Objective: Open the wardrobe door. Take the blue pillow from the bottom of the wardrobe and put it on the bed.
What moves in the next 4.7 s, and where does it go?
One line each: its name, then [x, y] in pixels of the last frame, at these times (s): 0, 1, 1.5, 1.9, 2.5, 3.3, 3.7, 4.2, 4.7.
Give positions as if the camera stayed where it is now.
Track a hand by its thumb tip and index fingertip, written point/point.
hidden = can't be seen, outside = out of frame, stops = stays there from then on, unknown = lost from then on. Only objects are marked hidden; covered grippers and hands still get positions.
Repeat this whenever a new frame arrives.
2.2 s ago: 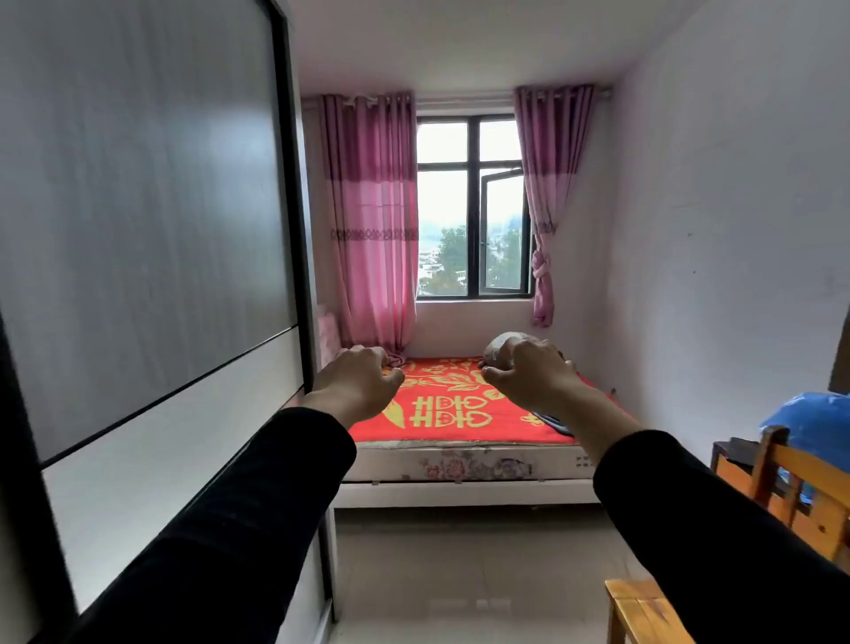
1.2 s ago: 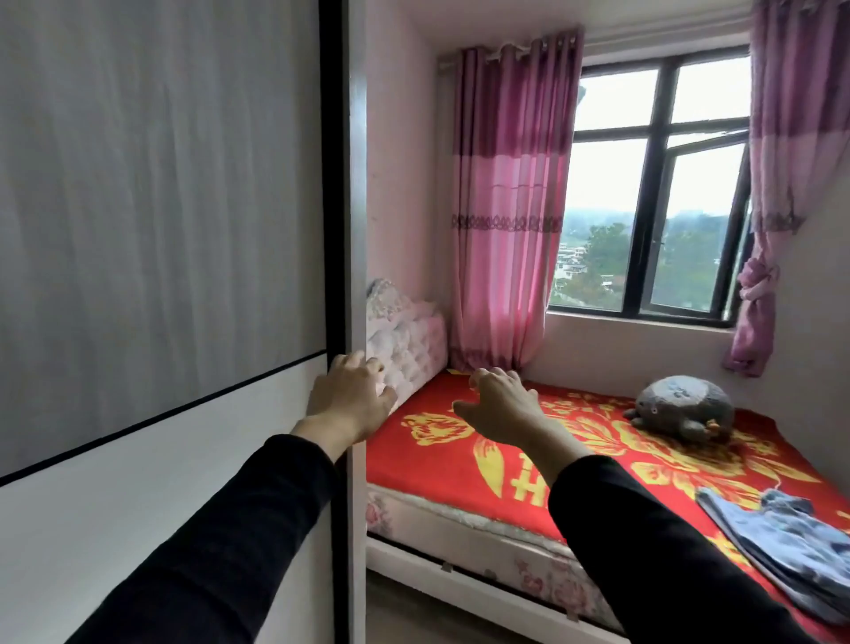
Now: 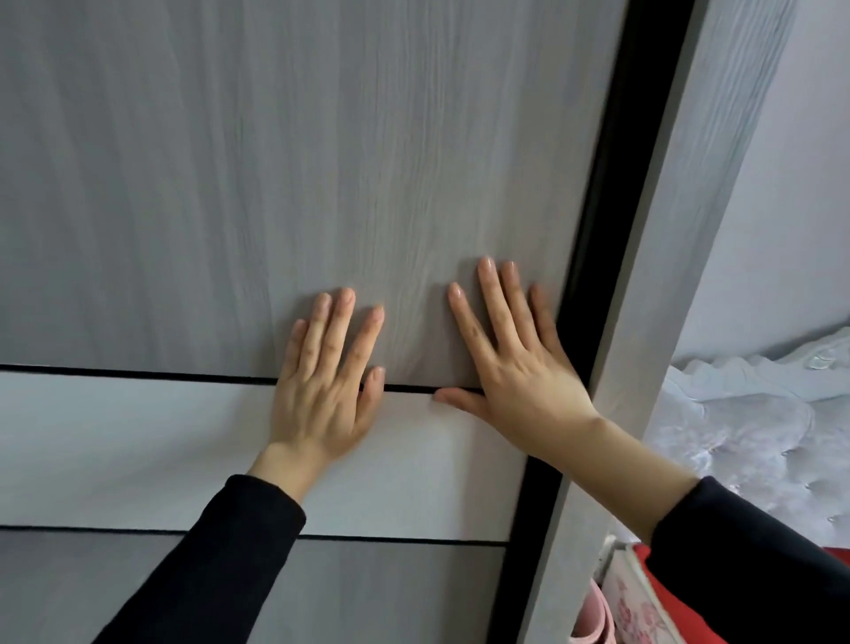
gray sliding wardrobe door with white stripe: [252, 319] [42, 311] outside outside outside outside stops
left hand: [374, 359]/[370, 302] [112, 349]/[93, 284] outside outside outside outside/[76, 611] outside outside/[256, 631] outside/[268, 635]
right hand: [439, 388]/[464, 282] [190, 369]/[185, 264] outside outside outside outside/[126, 608] outside outside outside

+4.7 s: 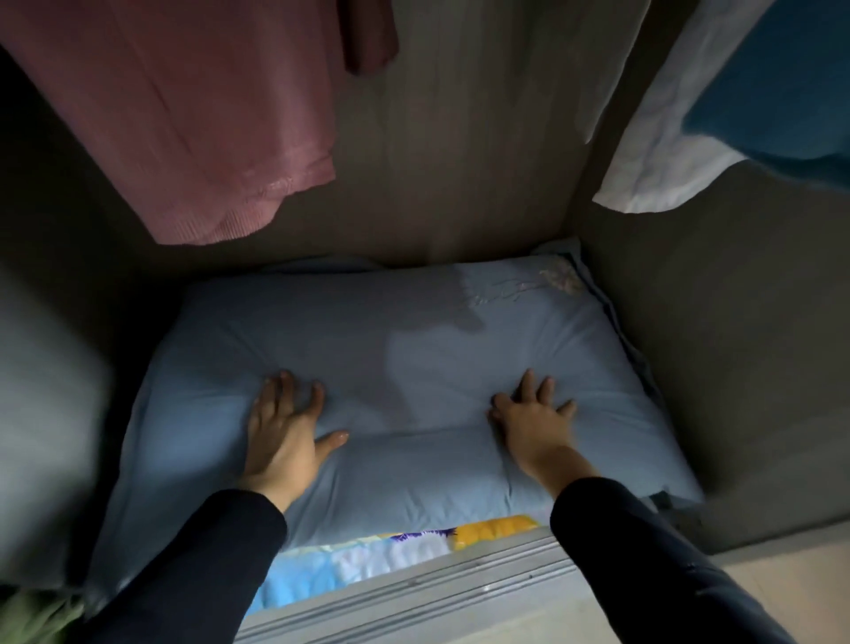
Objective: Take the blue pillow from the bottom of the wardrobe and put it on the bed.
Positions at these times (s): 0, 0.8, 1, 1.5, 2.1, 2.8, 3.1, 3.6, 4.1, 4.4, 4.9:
blue pillow: [392, 398] outside hidden hidden hidden hidden outside outside outside outside outside
left hand: [348, 427]/[322, 378] [147, 413]/[189, 407] [73, 606]/[104, 628] unknown
right hand: [494, 407]/[494, 397] [715, 581]/[691, 517] unknown

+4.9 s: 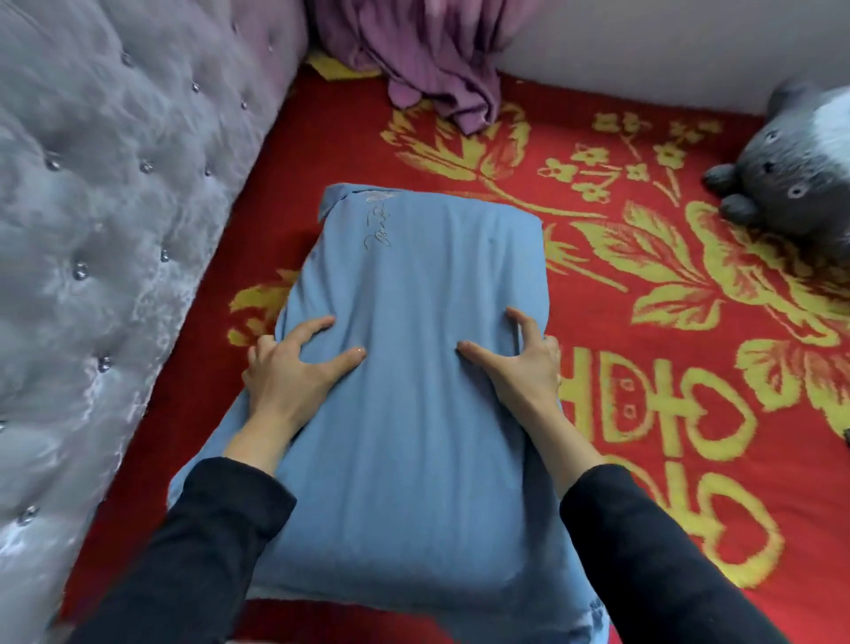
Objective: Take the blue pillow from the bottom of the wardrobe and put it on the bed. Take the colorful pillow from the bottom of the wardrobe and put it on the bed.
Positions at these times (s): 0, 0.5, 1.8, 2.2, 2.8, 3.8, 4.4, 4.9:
blue pillow: [412, 385] [351, 185] [344, 166] stops
left hand: [363, 348]/[336, 315] [268, 154]/[280, 119] [310, 295]/[305, 273] [337, 483]/[314, 450] outside outside outside outside
right hand: [459, 341]/[501, 305] [416, 158]/[416, 105] [359, 313]/[361, 273] [391, 473]/[382, 412] outside outside outside outside

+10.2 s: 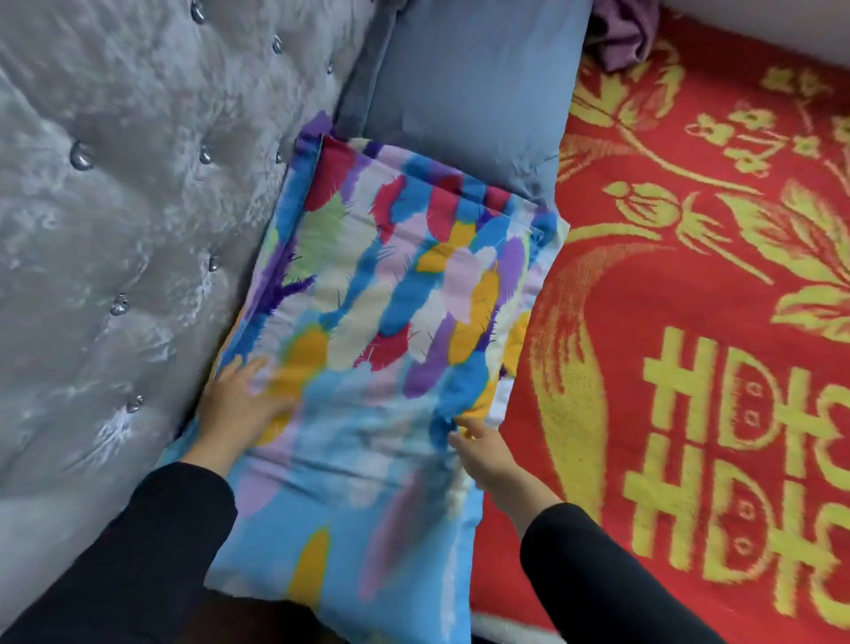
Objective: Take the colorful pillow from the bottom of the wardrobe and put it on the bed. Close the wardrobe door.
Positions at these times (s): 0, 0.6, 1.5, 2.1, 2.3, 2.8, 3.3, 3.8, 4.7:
left hand: [298, 398]/[269, 361] [401, 499]/[373, 458] outside unknown
right hand: [455, 433]/[450, 419] [459, 491]/[462, 436] outside unknown

